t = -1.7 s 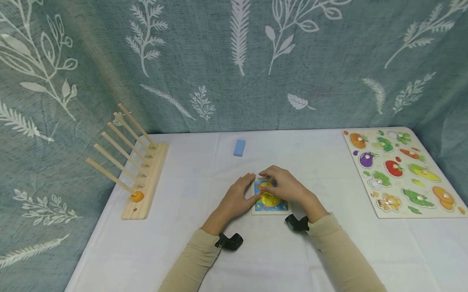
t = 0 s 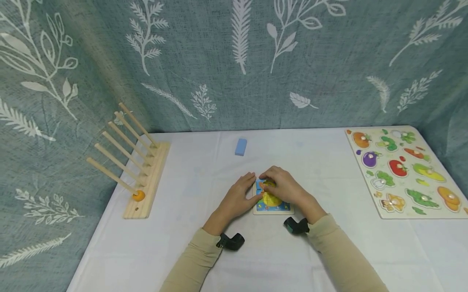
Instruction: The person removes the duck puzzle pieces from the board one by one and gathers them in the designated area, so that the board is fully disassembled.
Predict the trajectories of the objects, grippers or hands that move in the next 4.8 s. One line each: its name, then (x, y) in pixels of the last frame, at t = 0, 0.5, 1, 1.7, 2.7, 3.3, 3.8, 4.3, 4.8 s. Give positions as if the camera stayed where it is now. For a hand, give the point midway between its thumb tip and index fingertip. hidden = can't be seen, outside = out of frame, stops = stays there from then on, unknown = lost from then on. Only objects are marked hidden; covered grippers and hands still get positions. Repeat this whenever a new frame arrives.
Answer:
blue puzzle piece with orange duck beak: (262, 184) (284, 170) (298, 158) stops
right hand: (251, 181) (273, 167) (288, 155) (288, 153) (273, 166) (257, 181) (257, 186) (257, 187) (259, 183)

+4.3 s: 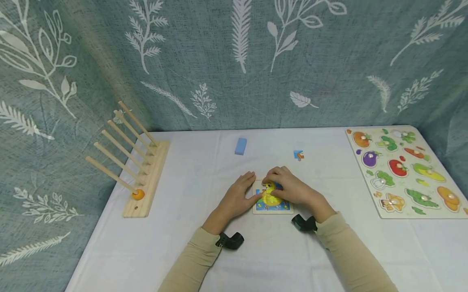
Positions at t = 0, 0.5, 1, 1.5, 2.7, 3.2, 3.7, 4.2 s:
puzzle piece with yellow duck head: (271, 185) (271, 184) (272, 182) (288, 171) (315, 154) stops
right hand: (256, 187) (259, 182) (260, 180) (277, 170) (303, 152) (302, 153) (303, 151) (291, 158)

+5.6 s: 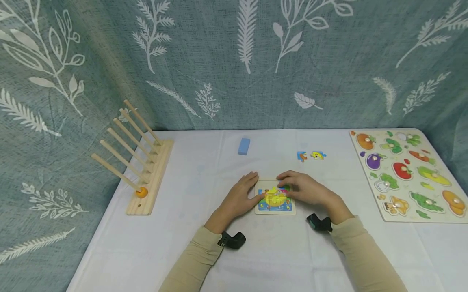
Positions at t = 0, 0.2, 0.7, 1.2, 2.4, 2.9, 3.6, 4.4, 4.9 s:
blue, green and pink corner puzzle piece: (284, 187) (284, 187) (284, 186) (284, 186) (327, 163) (335, 158) stops
right hand: (270, 190) (270, 190) (271, 183) (271, 184) (314, 161) (322, 155) (321, 154) (295, 165) (261, 185)

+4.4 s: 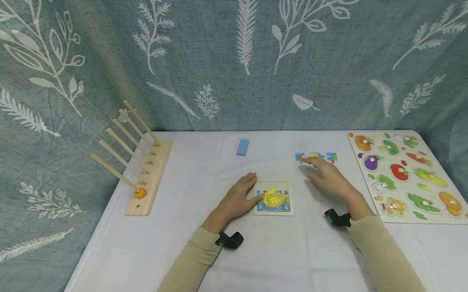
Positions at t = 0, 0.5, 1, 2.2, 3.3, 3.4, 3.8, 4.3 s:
blue and yellow duck chest puzzle piece: (264, 196) (264, 196) (263, 196) (289, 180) (302, 171) stops
right hand: (293, 166) (260, 186) (252, 195) (277, 177) (291, 170) (292, 169) (292, 167) (278, 174)

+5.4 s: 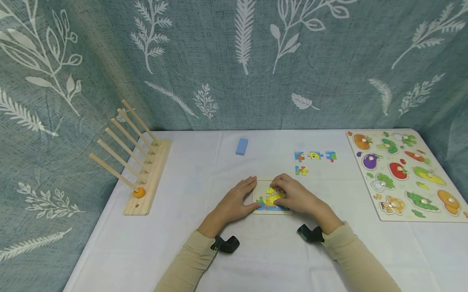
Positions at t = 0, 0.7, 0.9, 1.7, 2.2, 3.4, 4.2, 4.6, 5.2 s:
yellow duck body puzzle piece: (272, 194) (272, 192) (279, 186) (316, 170) (319, 171) hidden (318, 170) stops
right hand: (261, 193) (262, 188) (269, 181) (305, 166) (308, 166) (292, 170) (269, 193) stops

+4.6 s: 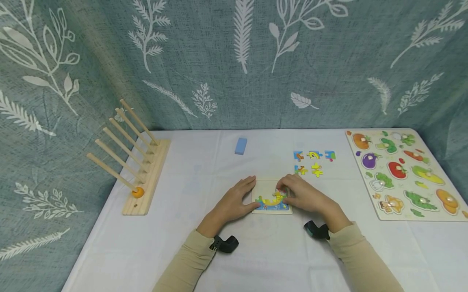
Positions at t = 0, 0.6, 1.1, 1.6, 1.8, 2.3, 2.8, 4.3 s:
yellow and pink duck tail puzzle piece: (281, 194) (280, 194) (281, 194) (307, 176) (317, 173) (330, 170) stops
right hand: (269, 194) (268, 194) (269, 191) (295, 174) (305, 171) (318, 168) (321, 168) (267, 183)

